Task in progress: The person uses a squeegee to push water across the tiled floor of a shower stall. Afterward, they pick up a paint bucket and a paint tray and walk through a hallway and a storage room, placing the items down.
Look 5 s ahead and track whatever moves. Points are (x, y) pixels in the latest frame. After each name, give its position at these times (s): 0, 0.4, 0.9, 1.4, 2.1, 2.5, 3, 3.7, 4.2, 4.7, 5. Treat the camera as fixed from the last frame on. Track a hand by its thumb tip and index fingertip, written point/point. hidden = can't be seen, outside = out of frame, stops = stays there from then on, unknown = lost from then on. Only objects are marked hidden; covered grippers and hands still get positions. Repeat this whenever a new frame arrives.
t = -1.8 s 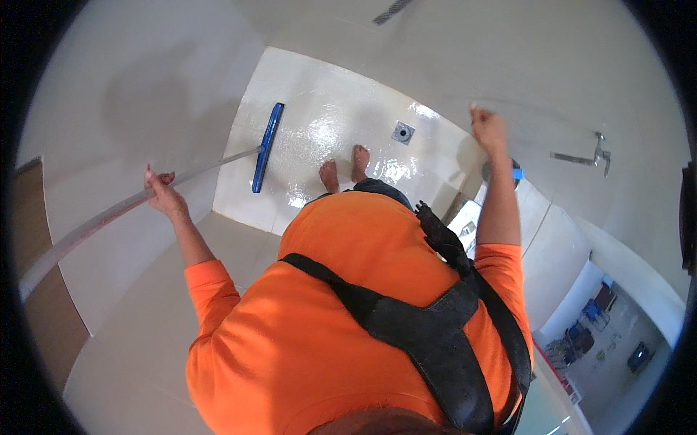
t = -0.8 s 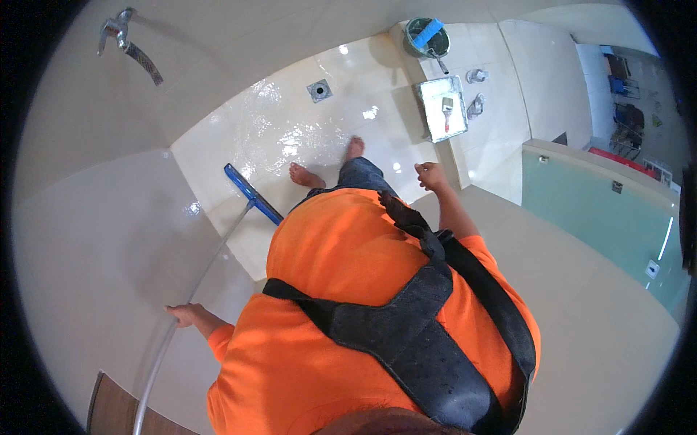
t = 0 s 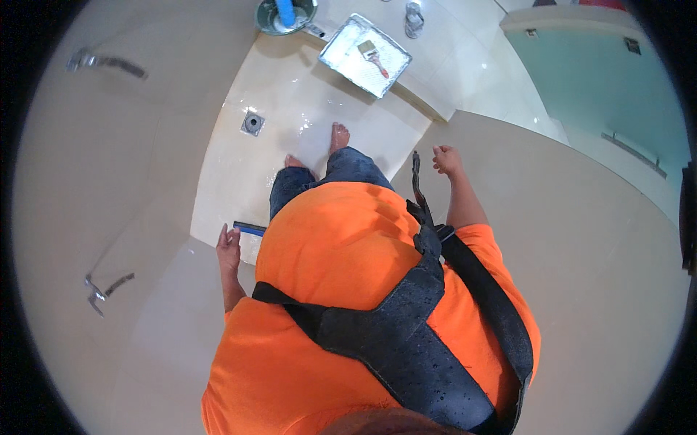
green bucket with blue paint roller: (285, 14) (285, 14) (285, 14) (285, 14) (286, 4) outside outside outside hidden hidden hidden
white-stained paint tray with brush: (365, 55) (365, 55) (365, 55) (365, 55) (364, 49) (392, 41) (464, 44) outside hidden hidden hidden
left hand: (237, 234)/(226, 230) (242, 106)/(235, 107) (290, 13)/(287, 25) (301, 10)/(295, 30) (290, 16)/(289, 16) (298, 6)/(297, 5) outside outside unknown
right hand: (433, 148)/(433, 154) (446, 128)/(446, 130) (415, 105)/(413, 112) (400, 72)/(404, 76) (389, 64)/(388, 62) (411, 66)/(412, 62) (466, 81)/(466, 77) outside unknown

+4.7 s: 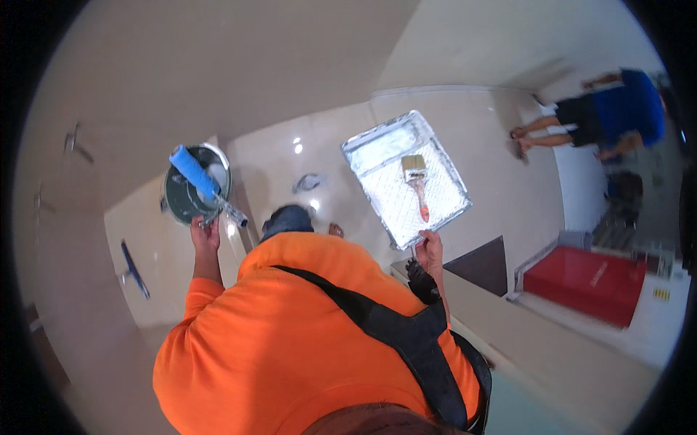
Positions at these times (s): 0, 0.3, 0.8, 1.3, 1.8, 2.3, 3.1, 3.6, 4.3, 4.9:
green bucket with blue paint roller: (197, 185) (183, 291) (194, 310) (186, 326) (131, 316) (156, 365) (184, 328) (208, 285) (224, 326) (230, 377)
white-stained paint tray with brush: (406, 179) (341, 273) (330, 295) (295, 316) (170, 327) (199, 375) (214, 334) (260, 278) (271, 320) (286, 372)
left hand: (199, 216)/(199, 211) (189, 318)/(189, 314) (200, 335)/(201, 331) (193, 348)/(193, 344) (133, 328)/(134, 326) (160, 375)/(161, 375) (186, 338)/(186, 337) (210, 300)/(211, 298) (225, 335)/(226, 333) (235, 388)/(235, 385)
right hand: (420, 234)/(423, 223) (339, 330)/(341, 320) (327, 345)/(329, 335) (291, 357)/(292, 352) (168, 351)/(169, 347) (201, 397)/(202, 394) (213, 354)/(214, 349) (256, 308)/(257, 304) (268, 340)/(269, 336) (285, 395)/(286, 391)

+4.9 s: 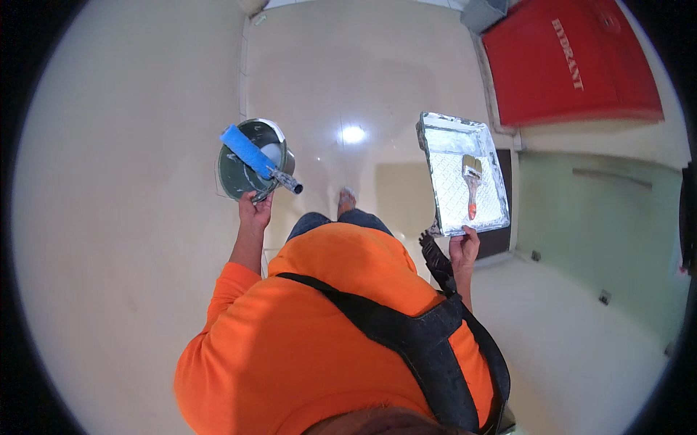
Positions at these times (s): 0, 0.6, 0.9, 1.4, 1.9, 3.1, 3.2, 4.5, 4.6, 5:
green bucket with blue paint roller: (255, 160) (270, 129) (264, 102) (246, 63) (260, 42) (234, 1) (230, 3) (196, 73) (196, 81) (198, 74)
white-stained paint tray with brush: (465, 174) (447, 137) (426, 106) (415, 80) (426, 60) outside outside outside outside outside
left hand: (253, 189)/(255, 185) (267, 157)/(270, 152) (252, 129)/(256, 126) (233, 91)/(238, 89) (253, 62)/(257, 62) (241, 17)/(244, 19) (240, 19)/(243, 21) (215, 83)/(221, 84) (215, 93)/(220, 93) (223, 89)/(227, 88)
right hand: (464, 229)/(466, 216) (456, 193)/(457, 184) (433, 155)/(436, 146) (430, 130)/(430, 125) (442, 99)/(442, 95) outside outside outside outside outside

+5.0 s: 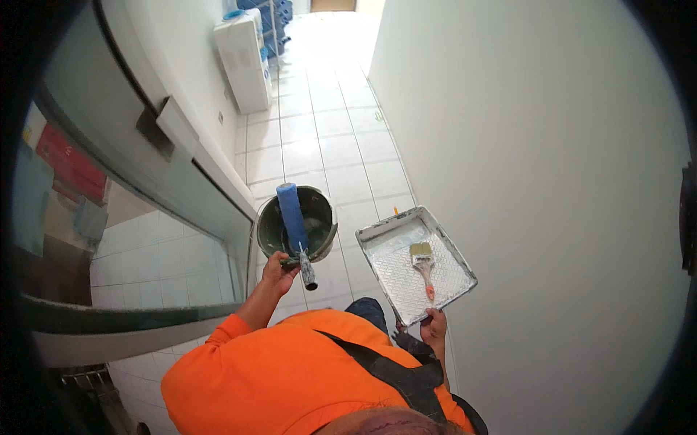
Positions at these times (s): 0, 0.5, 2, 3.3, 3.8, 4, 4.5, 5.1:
green bucket with blue paint roller: (296, 225) (302, 261) (420, 412) (320, 314) (318, 366) (297, 372) (295, 274) (274, 277)
white-stained paint tray with brush: (416, 264) (410, 282) (474, 385) (402, 311) (405, 349) (390, 351) (392, 280) (359, 263)
left hand: (285, 253)/(288, 254) (291, 289)/(292, 287) (406, 430)/(406, 427) (311, 337)/(313, 334) (312, 386)/(312, 380) (295, 391)/(295, 387) (285, 296)/(286, 295) (267, 294)/(268, 293)
right hand: (427, 311)/(429, 297) (422, 320)/(423, 310) (475, 401)/(476, 394) (410, 338)/(409, 329) (412, 372)/(411, 363) (397, 373)/(397, 364) (399, 313)/(399, 303) (365, 290)/(366, 283)

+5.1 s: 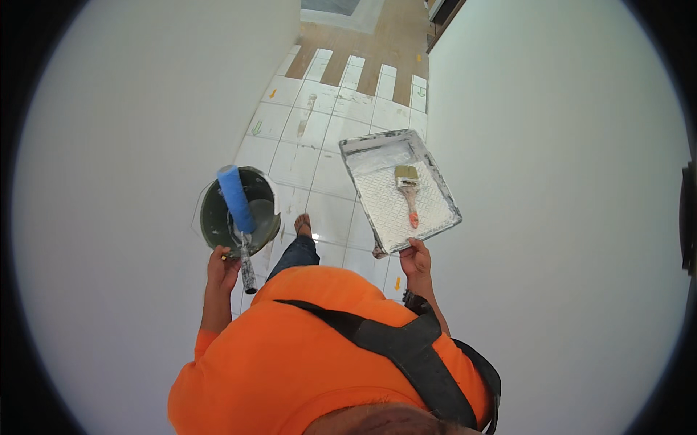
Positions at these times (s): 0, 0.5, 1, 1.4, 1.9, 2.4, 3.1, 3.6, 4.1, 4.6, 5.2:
green bucket with blue paint roller: (239, 211) (291, 100) (209, 200) (223, 179) (236, 188) (149, 107) (99, 154) (111, 166) (118, 140) (175, 9) outside
white-stained paint tray with brush: (400, 190) (447, 143) (345, 165) (350, 166) (371, 174) (250, 76) (270, 98) (285, 83) (291, 86) outside outside
left hand: (226, 247)/(227, 244) (266, 134)/(266, 136) (200, 227)/(202, 226) (207, 208)/(209, 208) (215, 217)/(220, 215) (132, 131)/(134, 132) (76, 197)/(81, 198) (87, 206)/(94, 205) (93, 168)/(97, 169) (135, 28)/(142, 31) outside
right hand: (410, 241)/(409, 227) (461, 197)/(458, 183) (353, 211)/(356, 199) (356, 213)/(360, 199) (381, 226)/(383, 210) (244, 116)/(260, 111) (281, 204)/(287, 177) (288, 159)/(303, 143) (300, 155)/(315, 139) outside outside

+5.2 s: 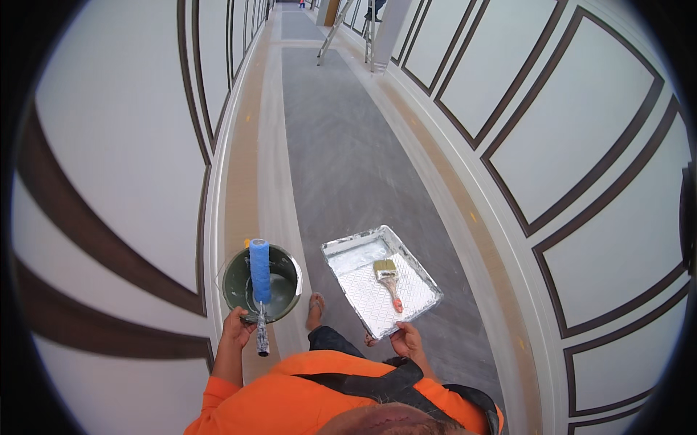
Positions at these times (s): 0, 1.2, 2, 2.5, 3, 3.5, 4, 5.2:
green bucket with blue paint roller: (261, 283) (283, 194) (233, 297) (261, 209) (276, 224) (333, 174) (313, 139) (415, 178)
white-stained paint tray with brush: (382, 279) (368, 196) (358, 267) (366, 216) (397, 218) (413, 189) (391, 140) (461, 204)
left hand: (241, 313)/(244, 310) (266, 208)/(267, 209) (221, 322)/(222, 321) (248, 227)/(249, 227) (266, 247)/(265, 246) (321, 186)/(320, 187) (304, 158)/(303, 159) (412, 183)/(408, 184)
right hand: (397, 323)/(394, 311) (380, 222)/(380, 219) (371, 302)/(372, 293) (380, 245)/(379, 242) (411, 250)/(409, 244) (426, 213)/(424, 210) (403, 168)/(401, 166) (471, 222)/(468, 221)

